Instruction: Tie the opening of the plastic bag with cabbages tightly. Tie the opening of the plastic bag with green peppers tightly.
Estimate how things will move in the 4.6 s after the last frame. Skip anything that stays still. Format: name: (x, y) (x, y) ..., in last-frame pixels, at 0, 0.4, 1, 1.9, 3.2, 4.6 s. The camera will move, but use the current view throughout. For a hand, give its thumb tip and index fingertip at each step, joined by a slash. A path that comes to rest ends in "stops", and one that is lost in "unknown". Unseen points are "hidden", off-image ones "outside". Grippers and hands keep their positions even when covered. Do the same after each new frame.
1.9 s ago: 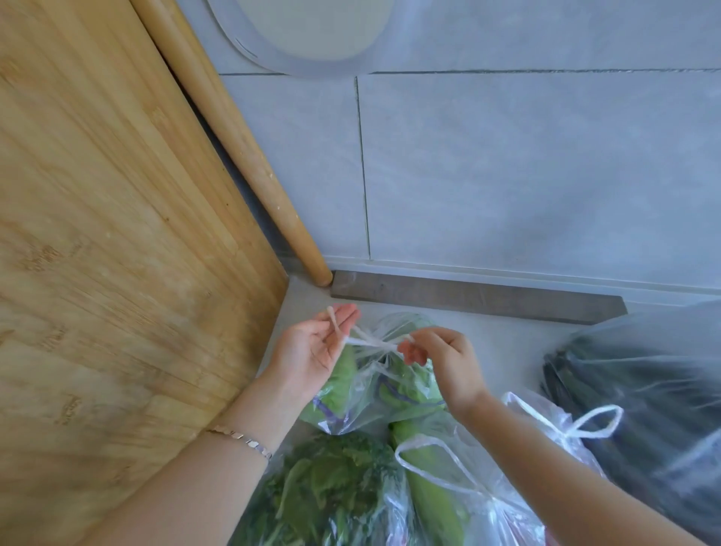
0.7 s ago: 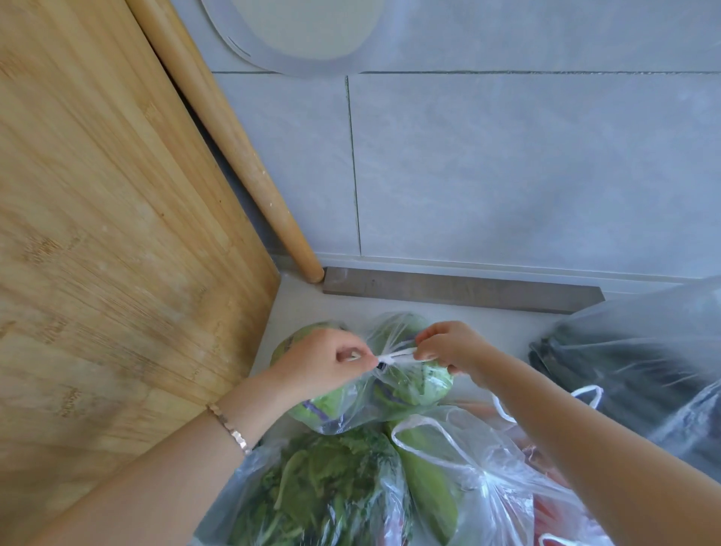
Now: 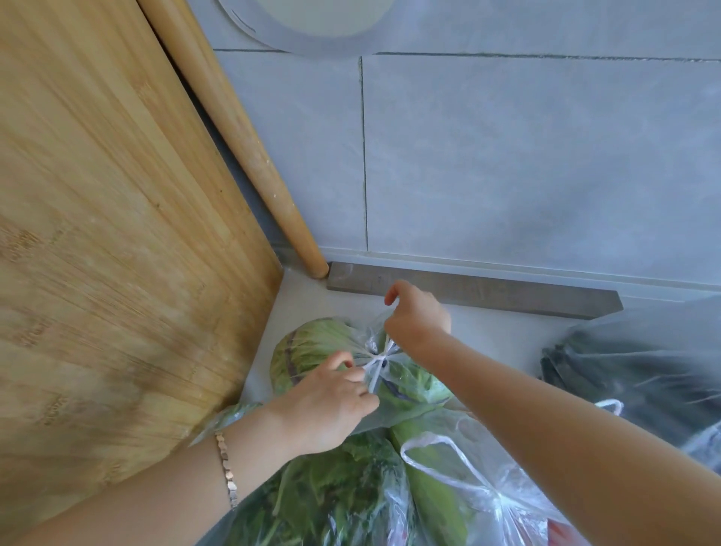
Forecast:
plastic bag of cabbages: (360, 371) (365, 361) (362, 391) stops
red-printed bag of leafy greens: (327, 495) (327, 495) outside outside outside outside
left hand: (342, 410)/(347, 417) (344, 338)/(347, 332) outside (211, 482)/(168, 535) outside outside/(356, 511)
right hand: (406, 319)/(387, 301) (409, 326)/(397, 302) outside outside (380, 504)/(406, 528) outside

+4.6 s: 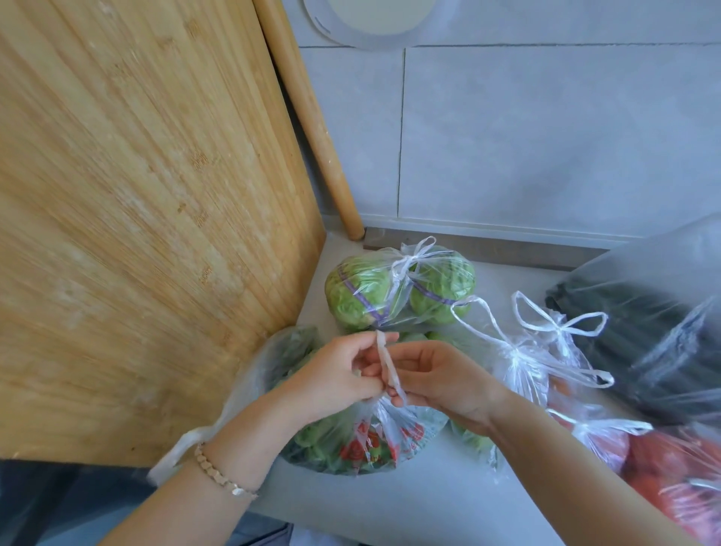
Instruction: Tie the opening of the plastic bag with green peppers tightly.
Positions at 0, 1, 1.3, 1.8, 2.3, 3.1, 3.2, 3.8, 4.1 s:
red-printed bag of leafy greens: (363, 419) (368, 410) (364, 411) (366, 408) (369, 408) (363, 441) stops
plastic bag of green peppers: (276, 366) (276, 366) (276, 366) (276, 366) (276, 366) (201, 478) (162, 501) (398, 385) (417, 362)
left hand: (386, 381)/(406, 335) (339, 396)/(312, 417) (368, 458)/(366, 366) (371, 445)/(369, 366) (337, 373)/(319, 391) (236, 360)/(230, 392) (239, 326)/(237, 357) (406, 286)/(412, 279) (349, 276)/(349, 263)
right hand: (375, 380)/(361, 370) (407, 369)/(423, 378) (372, 436)/(375, 347) (376, 427)/(380, 357) (414, 364)/(438, 368) (289, 405)/(273, 334) (243, 396)/(234, 314) (424, 320)/(439, 329) (458, 359)/(468, 319)

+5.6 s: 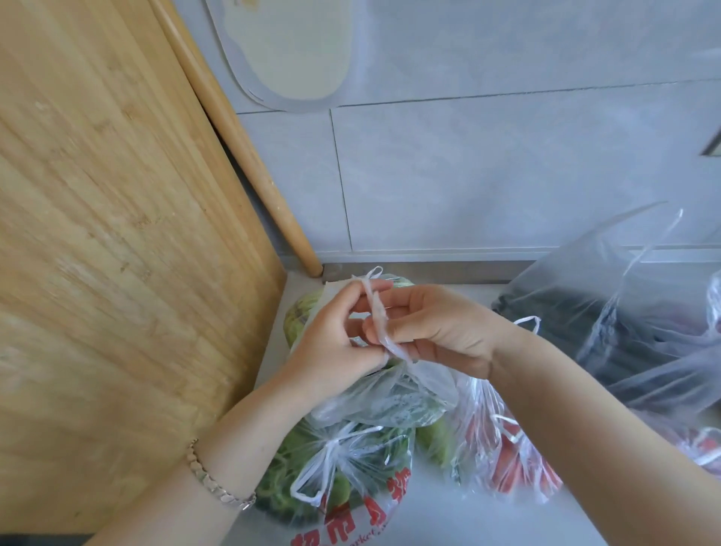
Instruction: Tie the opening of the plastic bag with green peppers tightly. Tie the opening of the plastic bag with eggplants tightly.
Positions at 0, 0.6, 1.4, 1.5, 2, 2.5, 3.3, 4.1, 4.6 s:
plastic bag of green peppers: (383, 392) (377, 403) (388, 396) (388, 394) (407, 413) (402, 414) (389, 411) (365, 406) (380, 387)
left hand: (391, 353)/(403, 290) (360, 357)/(348, 388) (306, 353)/(296, 363) (305, 332)/(316, 318) (421, 369)/(424, 360) (384, 356)/(381, 390) (380, 424)/(385, 348) (362, 375)/(353, 370) (595, 289)/(592, 297)
right hand: (364, 347)/(344, 326) (432, 348)/(450, 355) (440, 365)/(465, 369) (449, 337)/(447, 335) (385, 369)/(382, 361) (440, 354)/(449, 359) (378, 424)/(403, 361) (382, 400)/(392, 355) (652, 324)/(645, 333)

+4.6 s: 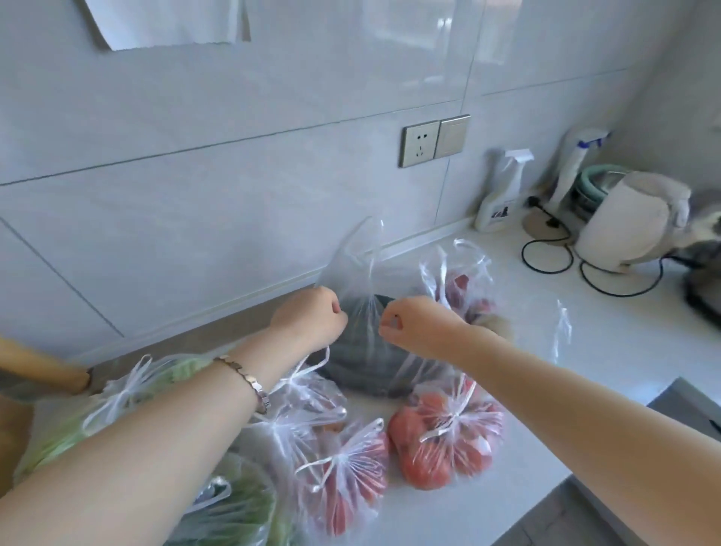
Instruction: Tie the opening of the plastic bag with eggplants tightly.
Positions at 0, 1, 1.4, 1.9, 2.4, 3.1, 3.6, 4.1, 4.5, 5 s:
plastic bag of green peppers: (169, 513) (192, 448) stops
plastic bag of long dark vegetables: (370, 349) (427, 322) (423, 323) (415, 325) (407, 340) (403, 340) (397, 345) (395, 352) (410, 325) (400, 340)
left hand: (337, 310)/(338, 318) (368, 264)/(382, 268) (375, 273)/(388, 252) (417, 270)/(418, 263) (393, 306)/(382, 321) (366, 319)/(352, 336) (395, 334)/(373, 314) (399, 346)/(385, 311) (390, 284)/(371, 296) (359, 335)/(357, 335)
right hand: (383, 325)/(385, 332) (443, 222)/(446, 236) (453, 244)/(434, 252) (401, 262)/(406, 274) (432, 293)/(441, 290) (413, 298)/(433, 294) (400, 308)/(405, 302) (396, 325)/(402, 338) (404, 278)/(420, 279) (429, 318)/(441, 315)

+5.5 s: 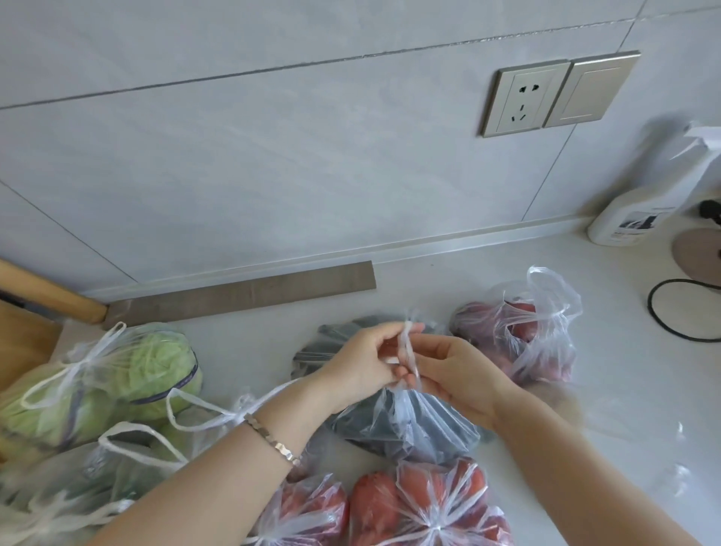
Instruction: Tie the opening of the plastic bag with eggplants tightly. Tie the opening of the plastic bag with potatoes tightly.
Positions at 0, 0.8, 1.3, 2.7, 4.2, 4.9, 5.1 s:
plastic bag of long dark vegetables: (394, 403) (402, 393) (401, 389) (377, 381) stops
plastic bag of potatoes: (558, 408) (558, 408) hidden (624, 511) (707, 493) (668, 485) (637, 490)
left hand: (401, 369)/(428, 330) (395, 337)/(397, 356) (353, 337)/(338, 349) (605, 455)/(631, 429) (706, 472)/(716, 449) (643, 477)/(625, 479) (623, 502)/(598, 493)
right hand: (394, 363)/(378, 356) (428, 329)/(460, 343) (437, 332)/(456, 339) (670, 493)/(677, 457) (687, 470)/(662, 422) (672, 456)/(659, 426) (660, 462)/(644, 451)

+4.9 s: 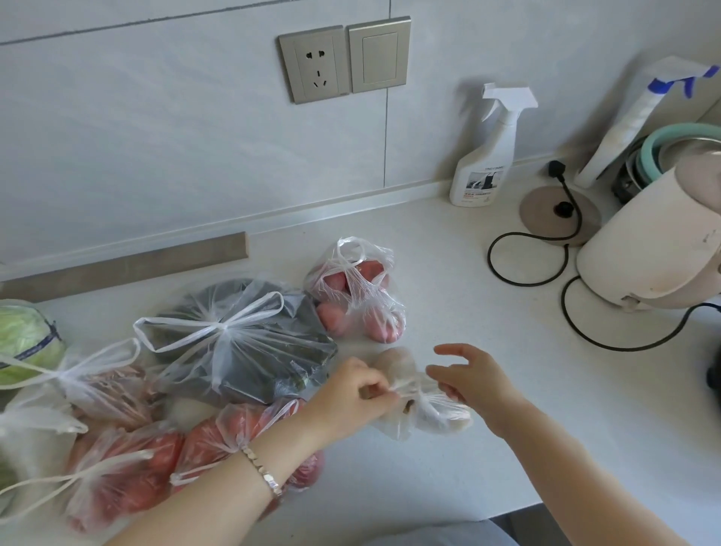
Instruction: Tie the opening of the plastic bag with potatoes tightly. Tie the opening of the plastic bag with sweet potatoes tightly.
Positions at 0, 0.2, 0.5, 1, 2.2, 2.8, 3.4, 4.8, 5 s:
plastic bag of potatoes: (417, 396) (410, 406) (418, 395) (420, 393) (419, 396) (417, 387) (424, 383) stops
plastic bag of reddish sweet potatoes: (355, 295) (355, 295) (355, 295) (355, 295) (355, 295) (355, 295) (355, 295) (401, 312) (402, 321)
left hand: (396, 391)/(388, 396) (387, 415)/(380, 412) (402, 371)/(393, 388) (375, 359)/(375, 374) (410, 378)/(412, 365) (388, 394)/(384, 406) (390, 382)/(392, 391) (349, 279)/(352, 246) (382, 290)/(379, 244)
right hand: (426, 374)/(430, 351) (438, 383)/(436, 377) (429, 366)/(461, 384) (444, 369)/(465, 387) (427, 380)/(423, 398) (424, 363)/(451, 369) (449, 360)/(464, 364) (445, 266)/(422, 264) (408, 288)/(394, 288)

